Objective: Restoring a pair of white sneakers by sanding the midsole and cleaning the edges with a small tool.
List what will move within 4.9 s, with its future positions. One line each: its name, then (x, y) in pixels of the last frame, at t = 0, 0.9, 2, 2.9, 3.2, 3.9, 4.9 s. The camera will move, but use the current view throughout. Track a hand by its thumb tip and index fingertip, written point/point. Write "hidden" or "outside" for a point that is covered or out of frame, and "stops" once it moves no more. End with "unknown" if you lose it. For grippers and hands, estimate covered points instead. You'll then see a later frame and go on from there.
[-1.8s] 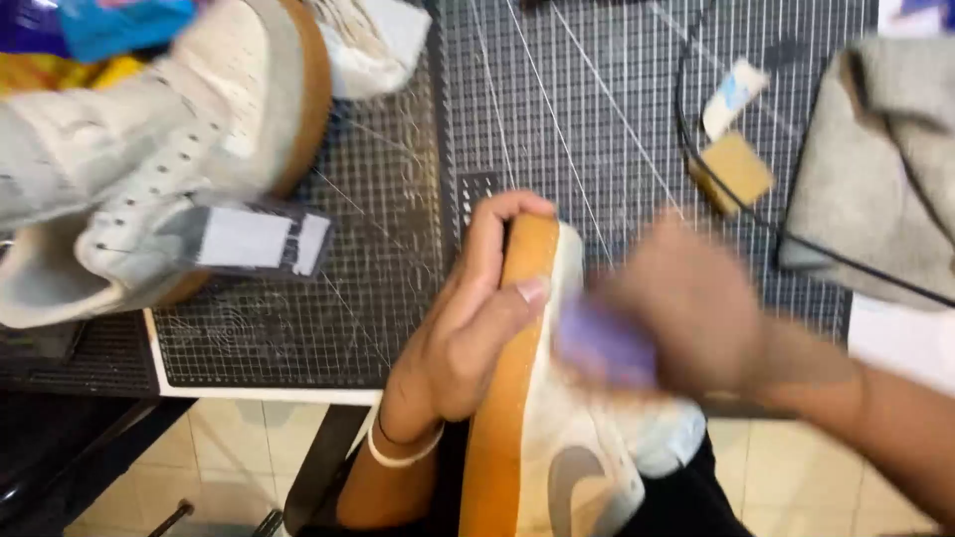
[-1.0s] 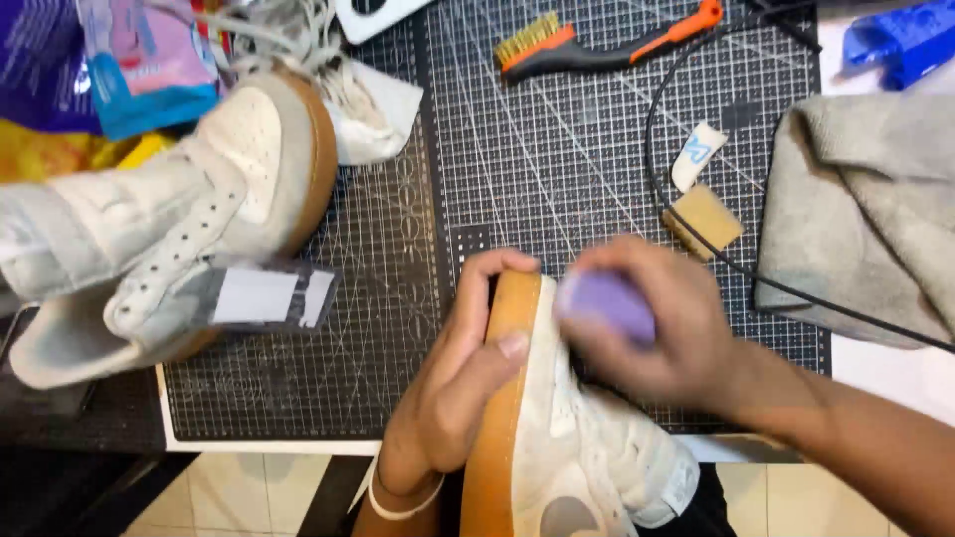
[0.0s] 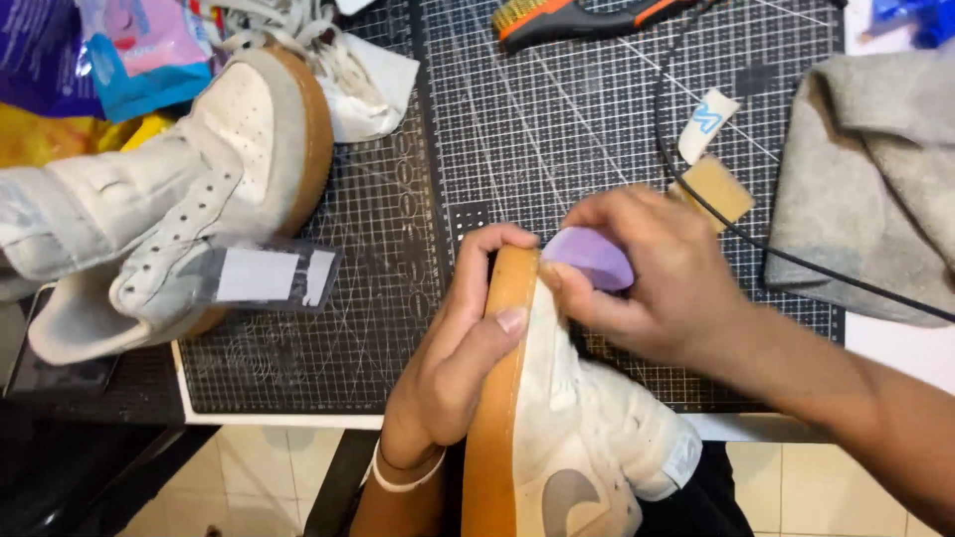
white sneaker with gum sole, no tag: (555, 425) (501, 428) (630, 497) (532, 501) (520, 410) (508, 329) (514, 333)
small purple brush: (586, 261) (553, 463) (842, 258) (676, 338) (683, 322) (608, 270) (610, 269)
left hand: (517, 314)/(536, 244) (498, 323)/(519, 253) (535, 379)/(539, 361) outside (600, 454)/(557, 389) (571, 397)/(551, 304) (562, 403)/(556, 307)
right hand: (553, 270)/(573, 235) (543, 492)/(558, 468) (815, 256)/(841, 203) (689, 342)/(652, 281) (659, 329)/(654, 270) (597, 281)/(606, 238) (600, 309)/(607, 258)

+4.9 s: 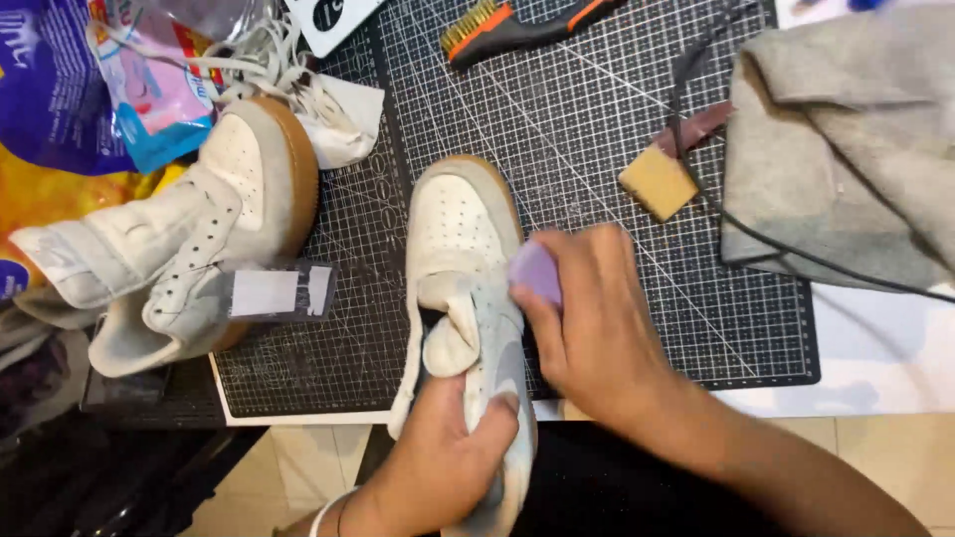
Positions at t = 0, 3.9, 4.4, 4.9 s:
small purple brush: (536, 274) (438, 192) (472, 168) (486, 188)
right hand: (526, 309)/(535, 264) (403, 194)/(383, 172) (437, 162)/(432, 147) (467, 204)/(461, 156)

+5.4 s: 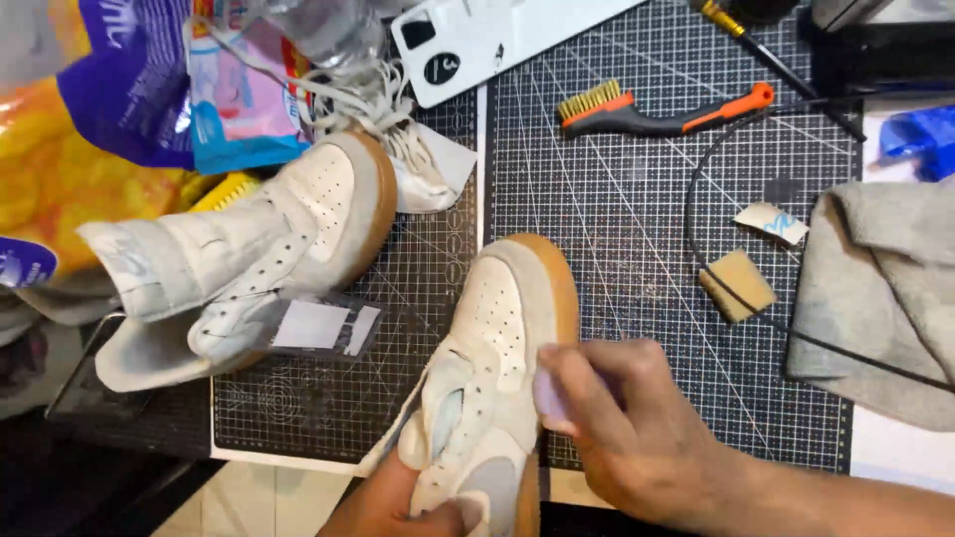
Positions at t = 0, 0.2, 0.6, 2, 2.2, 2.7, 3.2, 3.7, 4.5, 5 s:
white sneaker with gum sole, no tag: hidden (470, 412) (528, 421) (543, 449) (543, 449) (555, 428) (609, 450) (609, 445) (615, 441) (627, 440)
small purple brush: (551, 397) (546, 255) (801, 128) (897, 132) stops
small reddish sandpaper piece with white backing: (771, 222) (771, 222) hidden (691, 208) (667, 222) (717, 191) hidden hidden hidden hidden
right hand: (549, 364)/(545, 369) (559, 304)/(558, 255) (840, 162)/(871, 127) (709, 266)/(694, 237) (704, 270)/(690, 237) (757, 252)/(744, 212) (761, 293)/(747, 285) (674, 379)/(654, 351) (626, 441)/(615, 404) (677, 410)/(633, 378)

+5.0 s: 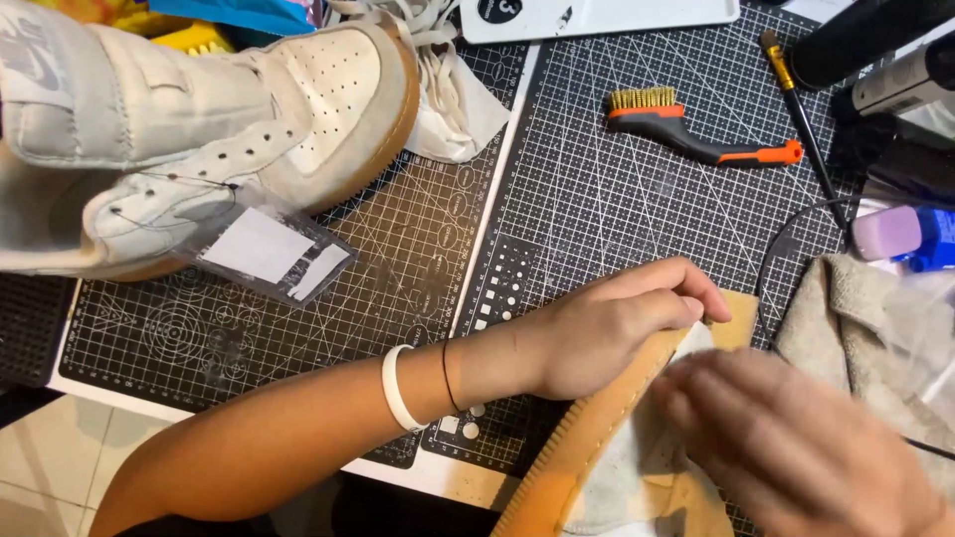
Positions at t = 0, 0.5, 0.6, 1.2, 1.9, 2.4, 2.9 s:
white sneaker with gum sole, no tag: (627, 470) (617, 471) (609, 469) (610, 466) (650, 386) (619, 458) (618, 471)
right hand: (706, 449)/(675, 406) (674, 489)/(664, 424) (669, 434)/(678, 405) (671, 513)/(640, 444) (634, 375)/(632, 371) (727, 430)/(695, 374) (684, 464)/(671, 416)

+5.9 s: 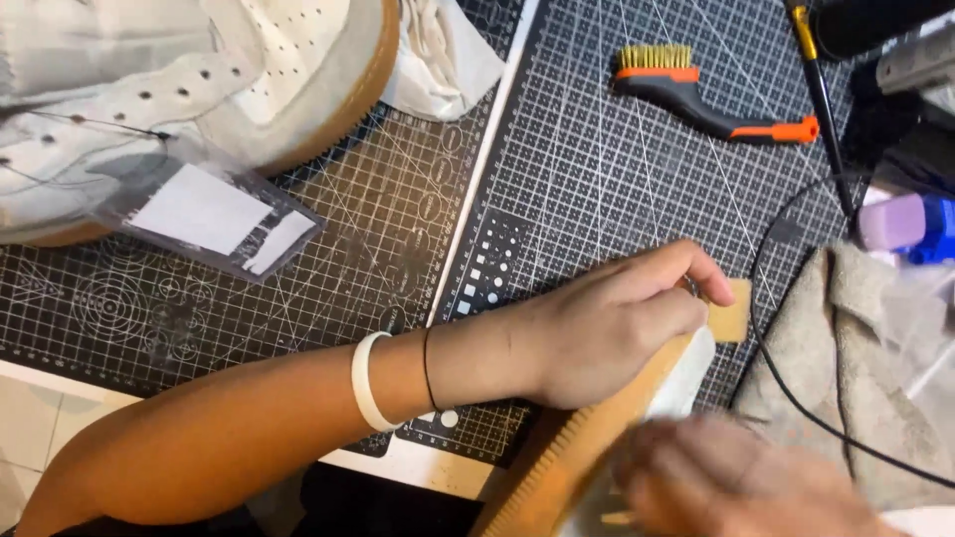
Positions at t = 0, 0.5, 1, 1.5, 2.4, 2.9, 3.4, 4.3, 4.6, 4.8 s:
white sneaker with gum sole, no tag: (597, 462) (602, 465) (614, 459) (640, 487) (677, 475) (671, 470) (682, 466) (666, 463) (665, 459) (661, 468)
left hand: (698, 301)/(726, 306) (707, 302)/(732, 305) (713, 297)/(734, 299) (733, 269)/(750, 265) (777, 212)/(796, 263) (770, 211)/(790, 265) (777, 207)/(794, 260) (775, 210)/(794, 270) (777, 207)/(788, 259) (778, 214)/(797, 266)
right hand: (699, 437)/(661, 438) (655, 482)/(636, 446) (745, 441)/(648, 435) (874, 358)/(828, 330) (709, 409)/(719, 366) (814, 427)/(742, 377) (811, 372)/(760, 335) (833, 434)/(742, 378) (773, 400)/(759, 348) (829, 457)/(776, 401)

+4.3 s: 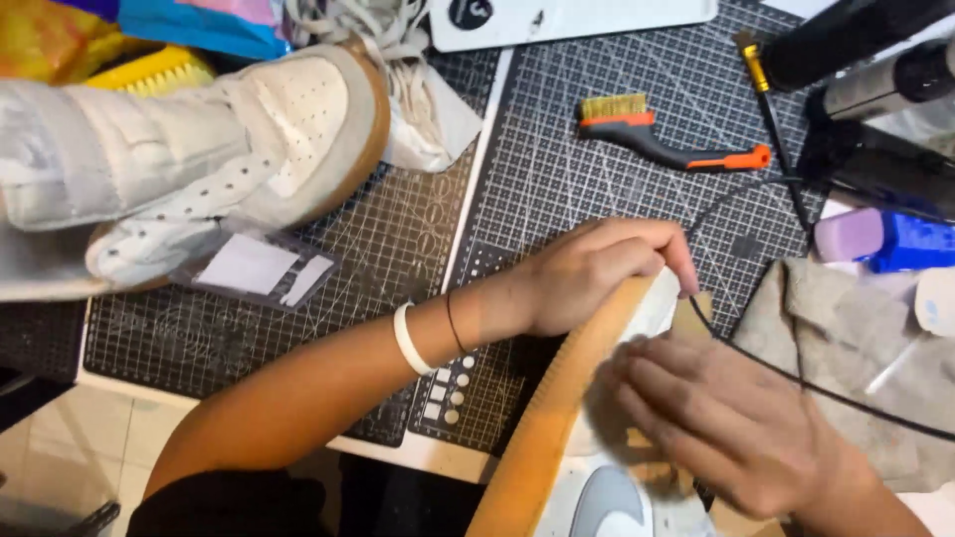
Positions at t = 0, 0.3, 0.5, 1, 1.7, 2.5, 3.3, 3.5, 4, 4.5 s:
white sneaker with gum sole, no tag: (582, 447) (583, 444) (579, 451) (606, 443) (606, 447) (593, 441) (593, 442) (600, 438) stops
right hand: (685, 425)/(638, 383) (649, 401)/(641, 362) (684, 442)/(657, 401) (693, 406)/(666, 371) (653, 376)/(666, 351) (631, 385)/(638, 355) (665, 406)/(629, 377) (653, 383)/(641, 362) (661, 379)/(639, 350) (641, 387)/(640, 355)

